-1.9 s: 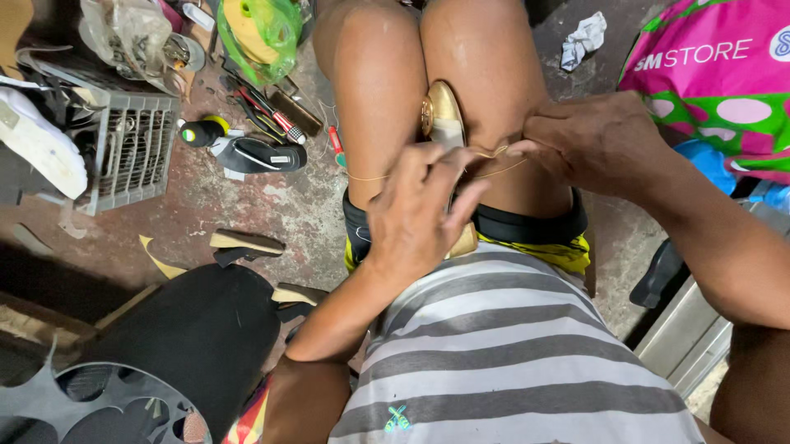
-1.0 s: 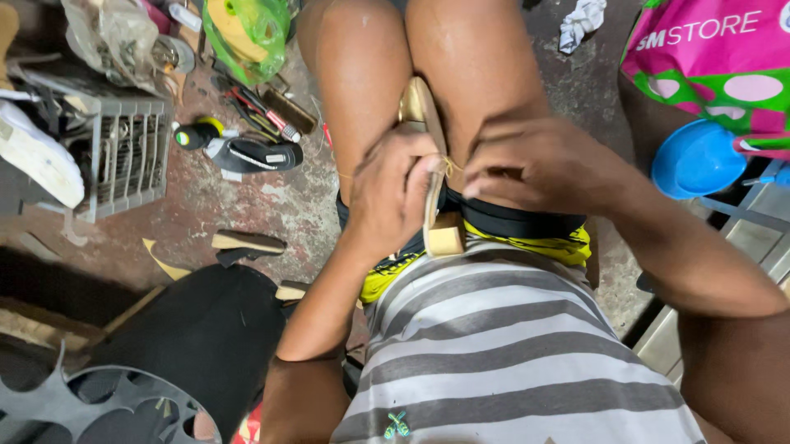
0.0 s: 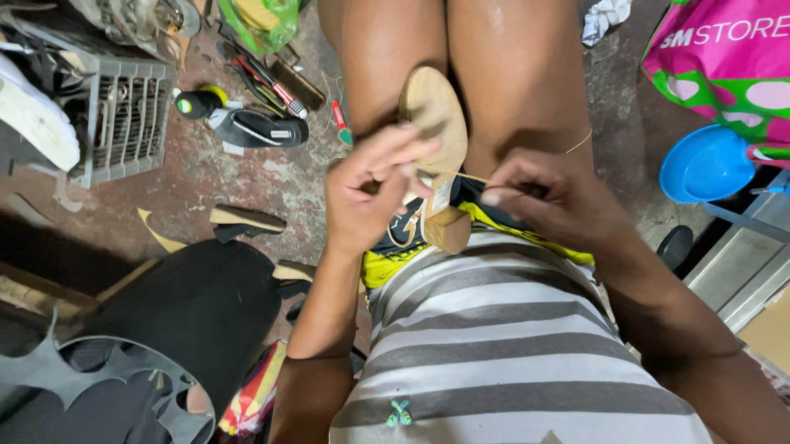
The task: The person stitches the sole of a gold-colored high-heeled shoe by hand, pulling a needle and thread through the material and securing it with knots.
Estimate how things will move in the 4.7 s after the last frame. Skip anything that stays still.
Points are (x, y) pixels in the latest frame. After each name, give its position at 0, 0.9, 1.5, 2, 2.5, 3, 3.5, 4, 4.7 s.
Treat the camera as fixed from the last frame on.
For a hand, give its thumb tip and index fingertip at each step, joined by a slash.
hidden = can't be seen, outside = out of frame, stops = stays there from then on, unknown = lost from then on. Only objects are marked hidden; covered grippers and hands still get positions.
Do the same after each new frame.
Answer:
gold and cream high-heeled shoe: (434, 160) (431, 185) (438, 196) (436, 196) (435, 195) (436, 185) (442, 174) (447, 170) (452, 172)
tan stitching thread: (472, 178) (572, 76) (489, 165) (566, 169) (539, 171) (370, 165) (395, 166) (426, 167) (486, 161)
wooden-handled stitching awl: (531, 189) hidden hidden hidden (477, 182) (478, 177) (504, 185) (524, 172) (559, 148)
left hand: (401, 167)/(399, 123) (462, 202)/(448, 115) (459, 199)/(425, 106) (452, 198)/(412, 103) (392, 175)/(393, 144) (317, 163)/(304, 198) (432, 181)/(410, 178) (424, 170)/(400, 193) (446, 169)/(413, 166)
right hand: (488, 197)/(494, 194) outside (562, 155)/(560, 124) (474, 197)/(465, 143) (431, 205)/(454, 121) (427, 190)/(449, 124) (473, 211)/(510, 107) (463, 181)/(480, 165) (578, 112)/(560, 131)

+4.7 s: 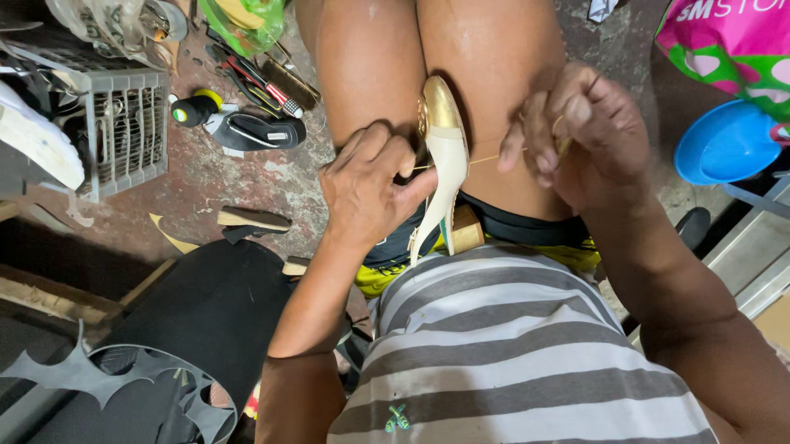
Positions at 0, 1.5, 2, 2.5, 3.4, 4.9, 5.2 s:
gold and cream high-heeled shoe: (446, 170) (380, 189) (378, 204) (461, 218) (452, 208) (456, 197) (441, 196)
tan stitching thread: (481, 160) (517, 142) (512, 163) (654, 189) (643, 135) (639, 137) (619, 148)
wooden-handled stitching awl: (562, 146) (664, 154) (628, 199) (555, 158) (441, 94) (446, 82) (442, 79)
left hand: (440, 167)/(403, 166) (323, 183)/(337, 166) (326, 192)/(343, 168) (417, 204)/(426, 195) (290, 7)/outside (335, 48)/(355, 65) (335, 35)/(354, 58)
right hand: (582, 104)/(563, 125) (699, 106)/(664, 104) (629, 151)/(605, 144) (509, 96)/(460, 84) (445, 116)/(424, 125) (448, 114)/(425, 120) (441, 109)/(419, 112)

